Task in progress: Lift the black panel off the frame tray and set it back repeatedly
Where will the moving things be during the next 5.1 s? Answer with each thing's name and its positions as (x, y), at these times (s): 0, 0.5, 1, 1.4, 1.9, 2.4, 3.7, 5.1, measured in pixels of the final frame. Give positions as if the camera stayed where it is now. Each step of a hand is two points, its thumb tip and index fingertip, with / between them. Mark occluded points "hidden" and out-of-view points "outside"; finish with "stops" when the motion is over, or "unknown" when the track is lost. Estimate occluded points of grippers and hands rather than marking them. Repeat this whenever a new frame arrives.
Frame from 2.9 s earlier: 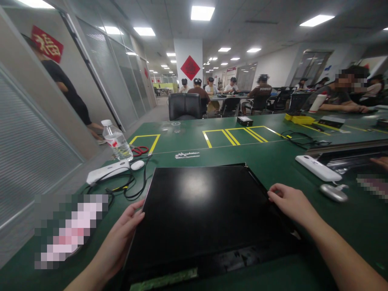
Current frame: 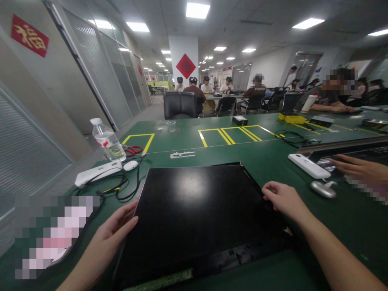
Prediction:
left hand: (136, 215)/(140, 203) (141, 221)/(144, 210) (143, 220)/(146, 212) (142, 219)/(146, 211) (143, 221)/(147, 211) (142, 267)/(158, 247) (136, 225)/(131, 222) (133, 214)/(128, 216)

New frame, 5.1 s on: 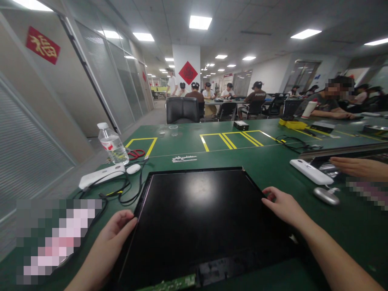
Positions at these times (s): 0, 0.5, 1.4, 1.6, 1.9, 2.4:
left hand: (139, 216)/(134, 219) (144, 217)/(135, 215) (140, 220)/(148, 213) (139, 216)/(148, 212) (148, 224)/(150, 213) (146, 219)/(148, 210)

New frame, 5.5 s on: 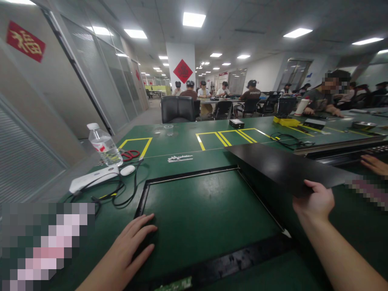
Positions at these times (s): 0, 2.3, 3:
black flat display panel: (285, 167) (226, 184) (189, 205)
left hand: (149, 245)/(159, 231) (109, 212)/(130, 204) (102, 221)/(118, 201)
right hand: (304, 179)/(319, 184) (286, 190)/(287, 187) (261, 198)/(248, 187)

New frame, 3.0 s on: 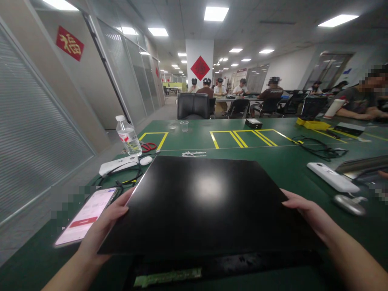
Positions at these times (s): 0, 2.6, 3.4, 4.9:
black flat display panel: (206, 198) (206, 206) (210, 205) (211, 205)
right hand: (283, 202)/(268, 189) (283, 189)/(286, 188) (281, 193)/(284, 191) (279, 198)/(278, 199)

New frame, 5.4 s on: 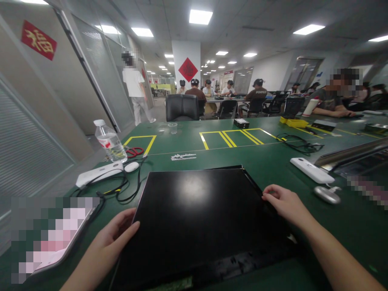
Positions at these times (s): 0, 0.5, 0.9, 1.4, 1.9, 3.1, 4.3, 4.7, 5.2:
left hand: (145, 222)/(144, 211) (142, 226)/(144, 219) (142, 228)/(143, 222) (142, 229)/(144, 223) (144, 262)/(158, 238) (130, 283)/(155, 275) (127, 281)/(150, 278) (128, 280)/(154, 273) (135, 270)/(153, 263)

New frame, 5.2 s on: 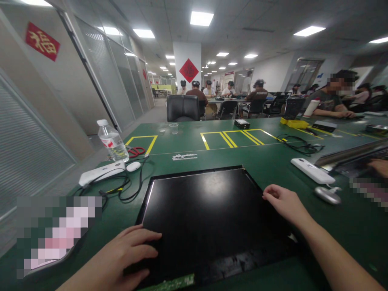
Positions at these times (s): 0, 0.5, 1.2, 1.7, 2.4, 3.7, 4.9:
black flat display panel: (202, 212) (202, 212) (202, 212) (201, 210) (199, 209) (198, 209) (204, 196)
left hand: (139, 265)/(157, 258) (139, 226)/(134, 219) (141, 224)/(134, 235) (142, 215)/(128, 226) (146, 216)/(133, 212) (133, 208)/(144, 200) unknown
right hand: (265, 195)/(265, 198) (269, 192)/(267, 195) (268, 198)/(267, 198) (269, 198)/(267, 198) (269, 198)/(267, 198) (270, 197)/(268, 198) (286, 185)/(272, 185)

